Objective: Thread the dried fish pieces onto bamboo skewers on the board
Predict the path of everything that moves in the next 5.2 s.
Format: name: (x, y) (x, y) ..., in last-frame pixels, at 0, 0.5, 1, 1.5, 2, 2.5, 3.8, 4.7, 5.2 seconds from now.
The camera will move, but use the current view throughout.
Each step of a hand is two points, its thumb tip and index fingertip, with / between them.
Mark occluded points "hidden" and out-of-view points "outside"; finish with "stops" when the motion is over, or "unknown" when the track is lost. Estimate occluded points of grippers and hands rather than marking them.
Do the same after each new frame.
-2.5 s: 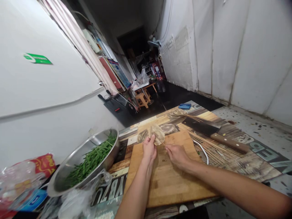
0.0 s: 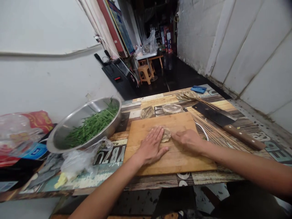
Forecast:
flat oval dried fish piece: (164, 134) (166, 136) (168, 137) (166, 135) (166, 136) (181, 112) (194, 96) hidden hidden
bamboo skewer: (172, 136) (173, 137) (177, 138) (181, 140) (181, 143) (199, 121) (211, 105) hidden hidden
right hand: (177, 140)/(172, 136) (176, 139)/(173, 140) (182, 143)/(176, 138) (191, 144)/(191, 145) (191, 148)/(190, 148) (205, 130)/(202, 129) (213, 124)/(212, 127) (188, 111)/(191, 111) (189, 110)/(191, 110)

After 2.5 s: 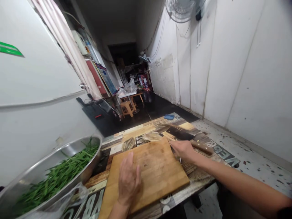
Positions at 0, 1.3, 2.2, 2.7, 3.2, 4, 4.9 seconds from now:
flat oval dried fish piece: (153, 137) (163, 122) hidden hidden hidden hidden hidden
bamboo skewer: (167, 141) (175, 127) hidden hidden hidden hidden hidden
left hand: (138, 165)/(133, 152) (148, 176)/(148, 161) (159, 133)/(153, 135) (159, 135)/(152, 135) (158, 134)/(151, 134) (160, 136)/(155, 135) (147, 131)/(145, 133)
right hand: (172, 147)/(171, 147) (181, 142)/(181, 144) (161, 135)/(162, 134) (161, 134)/(163, 134) (161, 134)/(163, 134) (161, 134)/(162, 134) (158, 136)/(160, 136)

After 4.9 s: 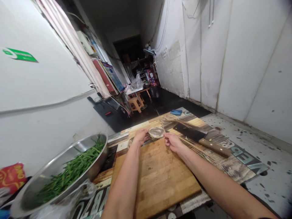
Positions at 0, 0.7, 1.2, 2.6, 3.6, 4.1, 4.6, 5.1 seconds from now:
bamboo skewer: (165, 134) (168, 136) (168, 134) (177, 127) (172, 131) (186, 123) (161, 134) (167, 132)
stack of dried fish pieces: (156, 132) (161, 128) (161, 129) (152, 134) stops
flat oval dried fish piece: hidden hidden hidden (164, 125) (162, 131) (174, 122) (155, 159) (155, 159)
flat oval dried fish piece: hidden hidden hidden hidden hidden (147, 135) (138, 140) (146, 159)
left hand: (151, 129)/(150, 130) (160, 133)/(159, 131) (164, 135)/(163, 130) (145, 134)/(145, 136) (157, 135)/(158, 139) (148, 134)/(148, 137) (132, 143)/(130, 145) (153, 136)/(149, 133)
right hand: (163, 135)/(165, 134) (162, 133)/(163, 132) (166, 134)/(165, 136) (172, 125)/(172, 127) (167, 130)/(167, 131) (178, 122)/(178, 124) (159, 137)/(160, 142) (165, 138)/(164, 143)

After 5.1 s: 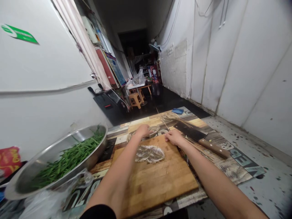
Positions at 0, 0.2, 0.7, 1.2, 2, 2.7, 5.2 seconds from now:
bamboo skewer: (168, 130) (168, 129) (170, 125) (169, 123) (175, 124) (166, 122) (185, 121)
stack of dried fish pieces: (153, 130) (152, 132) (163, 124) (160, 125) (158, 127) (150, 127) (147, 128)
flat oval dried fish piece: hidden hidden hidden hidden (164, 125) (154, 154) (154, 154)
left hand: (153, 132)/(150, 129) (156, 133)/(152, 126) (162, 122)/(160, 123) (159, 124)/(158, 121) (158, 128)/(157, 125) (148, 121)/(151, 121) (154, 127)/(147, 122)
right hand: (166, 135)/(164, 140) (166, 135)/(165, 140) (162, 130)/(164, 124) (164, 127)/(162, 127) (172, 126)/(169, 127) (159, 133)/(160, 129) (176, 120)/(175, 123)

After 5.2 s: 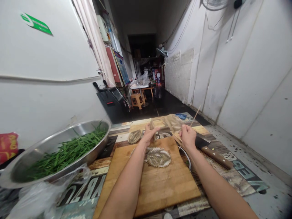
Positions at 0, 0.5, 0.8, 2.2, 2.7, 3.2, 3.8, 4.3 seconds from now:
bamboo skewer: (190, 127) (185, 124) (184, 126) (171, 134) (172, 134) (168, 129) (177, 130) (173, 130)
stack of dried fish pieces: (151, 129) hidden hidden (152, 135) (155, 133) (163, 132) stops
flat oval dried fish piece: (175, 122) (170, 125) (170, 127) (160, 153) stops
left hand: (159, 129)/(152, 124) (171, 135)/(167, 124) (168, 132)/(166, 132) unknown
right hand: (182, 124)/(180, 128) (177, 127)/(174, 129) (176, 127)/(173, 130) (170, 140)/(171, 144) (170, 138)/(170, 143) (164, 138)/(164, 131) (168, 133)/(166, 133) (168, 136)/(164, 132)

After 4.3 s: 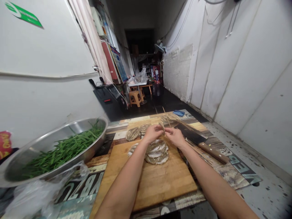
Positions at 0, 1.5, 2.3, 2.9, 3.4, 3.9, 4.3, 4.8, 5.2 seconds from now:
bamboo skewer: (170, 127) (167, 132) (192, 124) (173, 130) (171, 130) (177, 124) (179, 125) stops
stack of dried fish pieces: (162, 128) (164, 128) (158, 124) (155, 128) stops
stack of dried fish pieces: (133, 134) (133, 134) (133, 134) (134, 133) (136, 133) (151, 130) (175, 125) stops
flat oval dried fish piece: hidden hidden (176, 119) (163, 146) (161, 144) (162, 147) stops
left hand: (163, 132)/(163, 129) (165, 131)/(166, 127) (151, 130)/(152, 127) (135, 132)/(129, 133) (134, 135)/(130, 133) unknown
right hand: (166, 133)/(161, 129) (166, 133)/(164, 131) (183, 120)/(181, 121) (165, 137)/(166, 138) (167, 137)/(167, 139) (168, 127)/(167, 129) (168, 126)/(167, 127) (170, 125)/(169, 128) (172, 127)/(172, 129)

